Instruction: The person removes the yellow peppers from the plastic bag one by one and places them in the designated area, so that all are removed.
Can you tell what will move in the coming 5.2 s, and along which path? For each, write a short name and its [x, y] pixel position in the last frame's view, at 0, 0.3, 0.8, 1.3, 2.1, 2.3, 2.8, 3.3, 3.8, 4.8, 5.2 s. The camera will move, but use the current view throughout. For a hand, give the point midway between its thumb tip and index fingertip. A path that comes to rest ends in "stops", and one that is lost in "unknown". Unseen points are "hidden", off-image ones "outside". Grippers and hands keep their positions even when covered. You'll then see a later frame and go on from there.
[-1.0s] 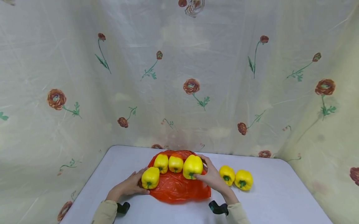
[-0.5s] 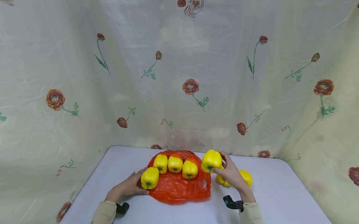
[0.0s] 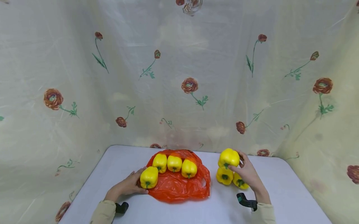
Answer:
yellow bell pepper: [229, 159] [241, 160] [258, 163] [270, 171] [266, 178] [264, 180] [262, 182] stops
right hand: [233, 155] [244, 156] [260, 159] [273, 165] [269, 172] [267, 173] [264, 176] [264, 176] [266, 174] [276, 165] [271, 159]

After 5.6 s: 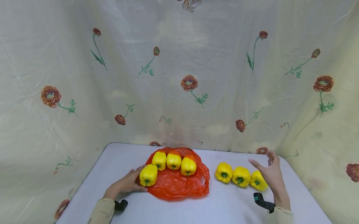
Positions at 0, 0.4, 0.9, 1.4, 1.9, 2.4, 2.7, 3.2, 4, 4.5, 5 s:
right hand: [260, 153] [240, 149] [213, 153] [198, 159] [191, 157] [179, 157] [169, 162] [161, 166] [159, 169] stops

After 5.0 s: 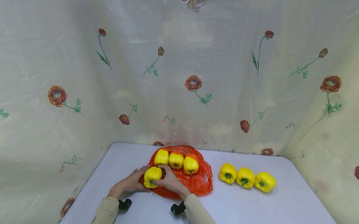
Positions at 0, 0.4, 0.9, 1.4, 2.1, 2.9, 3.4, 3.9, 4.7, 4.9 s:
yellow bell pepper: [153, 177] [157, 174] [164, 170] [179, 169] [201, 172] [218, 182] [222, 189] [224, 192] [224, 193] [223, 195]
right hand: [161, 169] [165, 167] [171, 163] [185, 163] [205, 166] [221, 174] [224, 180] [226, 184] [225, 179] [228, 175]

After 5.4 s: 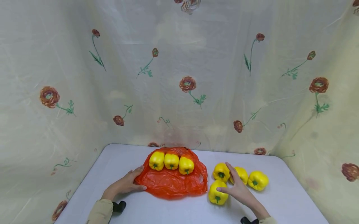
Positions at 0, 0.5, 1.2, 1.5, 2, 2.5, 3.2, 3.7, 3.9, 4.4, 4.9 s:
right hand: [222, 169] [216, 159] [204, 148] [198, 147] [190, 153] [188, 156] [190, 155] [190, 156] [189, 156] [188, 161] [189, 163]

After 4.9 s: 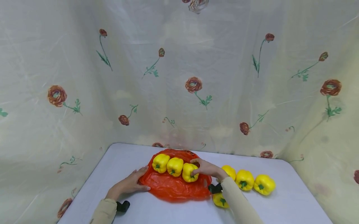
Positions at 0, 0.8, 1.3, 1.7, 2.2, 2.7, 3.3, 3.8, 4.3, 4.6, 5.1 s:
yellow bell pepper: [190, 172] [190, 172] [190, 172] [191, 170] [192, 166] [194, 166] [201, 169] [212, 172] [224, 176] [234, 179] [248, 188]
right hand: [193, 164] [193, 165] [193, 165] [194, 163] [196, 159] [197, 159] [203, 161] [213, 164] [224, 167] [235, 170] [248, 178]

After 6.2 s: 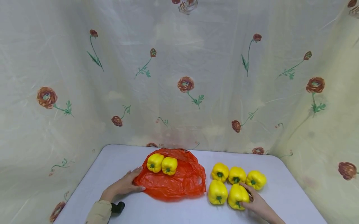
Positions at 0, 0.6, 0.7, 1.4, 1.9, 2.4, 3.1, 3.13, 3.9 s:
right hand: [238, 186] [240, 181] [241, 179] [243, 173] [233, 162] [216, 155] [196, 150] [195, 150] [181, 152]

